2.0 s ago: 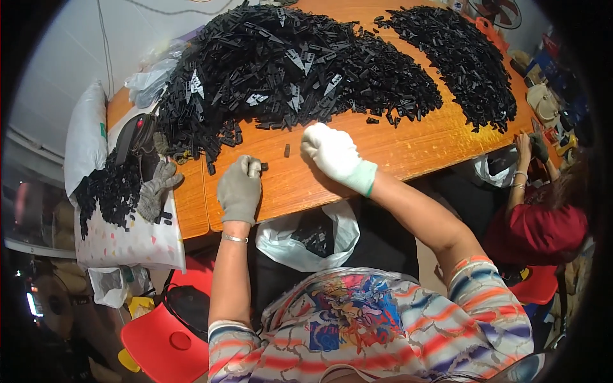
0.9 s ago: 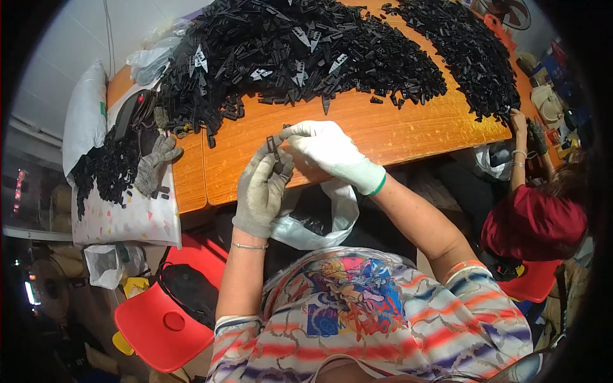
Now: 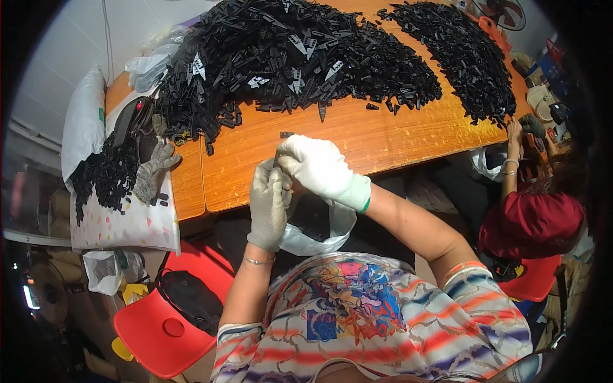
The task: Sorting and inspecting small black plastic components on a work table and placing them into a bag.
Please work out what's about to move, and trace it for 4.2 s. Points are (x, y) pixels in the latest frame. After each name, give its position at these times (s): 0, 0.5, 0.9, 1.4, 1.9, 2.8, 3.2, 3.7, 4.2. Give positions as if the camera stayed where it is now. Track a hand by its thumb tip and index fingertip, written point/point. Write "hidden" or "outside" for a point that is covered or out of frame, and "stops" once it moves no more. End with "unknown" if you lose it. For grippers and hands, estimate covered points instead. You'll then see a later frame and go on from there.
pointed black plastic piece: hidden hidden hidden hidden hidden (286, 127) (294, 146) (285, 145) (292, 163)
pointed black plastic piece: hidden hidden hidden hidden hidden (290, 121) (294, 135) stops
left hand: (276, 170)/(283, 162) (277, 157)/(289, 164) (286, 152)/(298, 161) (288, 188)/(298, 195) (275, 173)/(274, 160) (275, 131)/(274, 118) (283, 150)/(283, 134) (284, 150)/(281, 146) (300, 167)/(300, 161)
right hand: (284, 159)/(284, 151) (287, 161)/(290, 156) (298, 147)/(300, 141) (287, 179)/(294, 183) (282, 142)/(293, 142) (316, 156)/(314, 154) (323, 151)/(319, 146) (329, 153)/(322, 157) (316, 161)/(312, 163)

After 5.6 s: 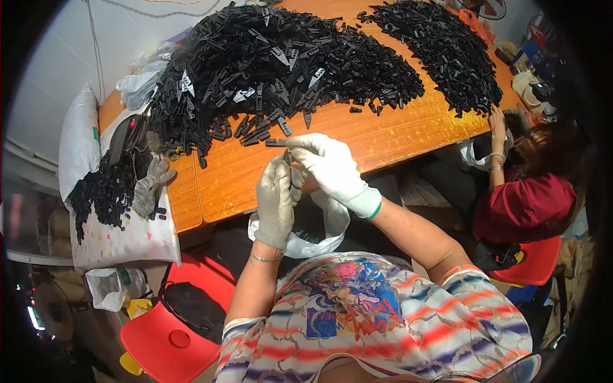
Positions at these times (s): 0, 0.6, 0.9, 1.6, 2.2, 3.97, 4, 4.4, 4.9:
pointed black plastic piece: (276, 144) (276, 144) (276, 144) (276, 144) (276, 144) (283, 154) (283, 154) (287, 152) (291, 149)
left hand: (283, 163)/(294, 155) (284, 164)/(295, 163) (284, 168)/(291, 165) (288, 160)/(295, 164) (294, 198)/(298, 202) (281, 161)/(287, 155) (281, 162)/(287, 157) (281, 164)/(289, 167) (286, 142)/(296, 151)
right hand: (297, 152)/(291, 142) (297, 155)/(292, 144) (292, 168)/(296, 162) (307, 146)/(303, 139) (311, 181)/(310, 181) (293, 149)/(293, 140) (293, 150)/(293, 141) (291, 168)/(293, 161) (296, 158)/(299, 153)

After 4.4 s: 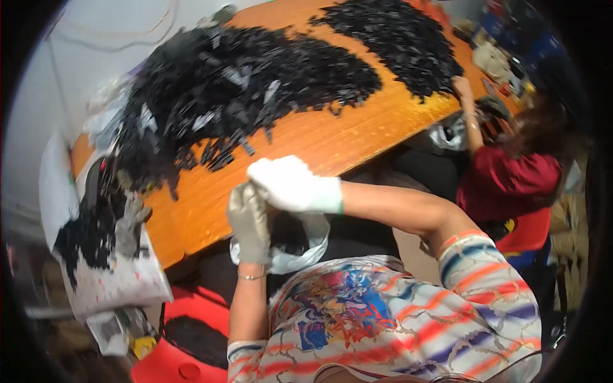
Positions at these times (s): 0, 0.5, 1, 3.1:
pointed black plastic piece: (221, 163) (221, 163) (221, 163) (247, 171)
left hand: (249, 186)/(257, 187) (251, 163)/(262, 170) (253, 173)/(260, 173) (240, 181)/(234, 174)
right hand: (259, 188)/(260, 181) (263, 177)/(265, 171) (271, 162)/(267, 151) (257, 157)/(258, 152)

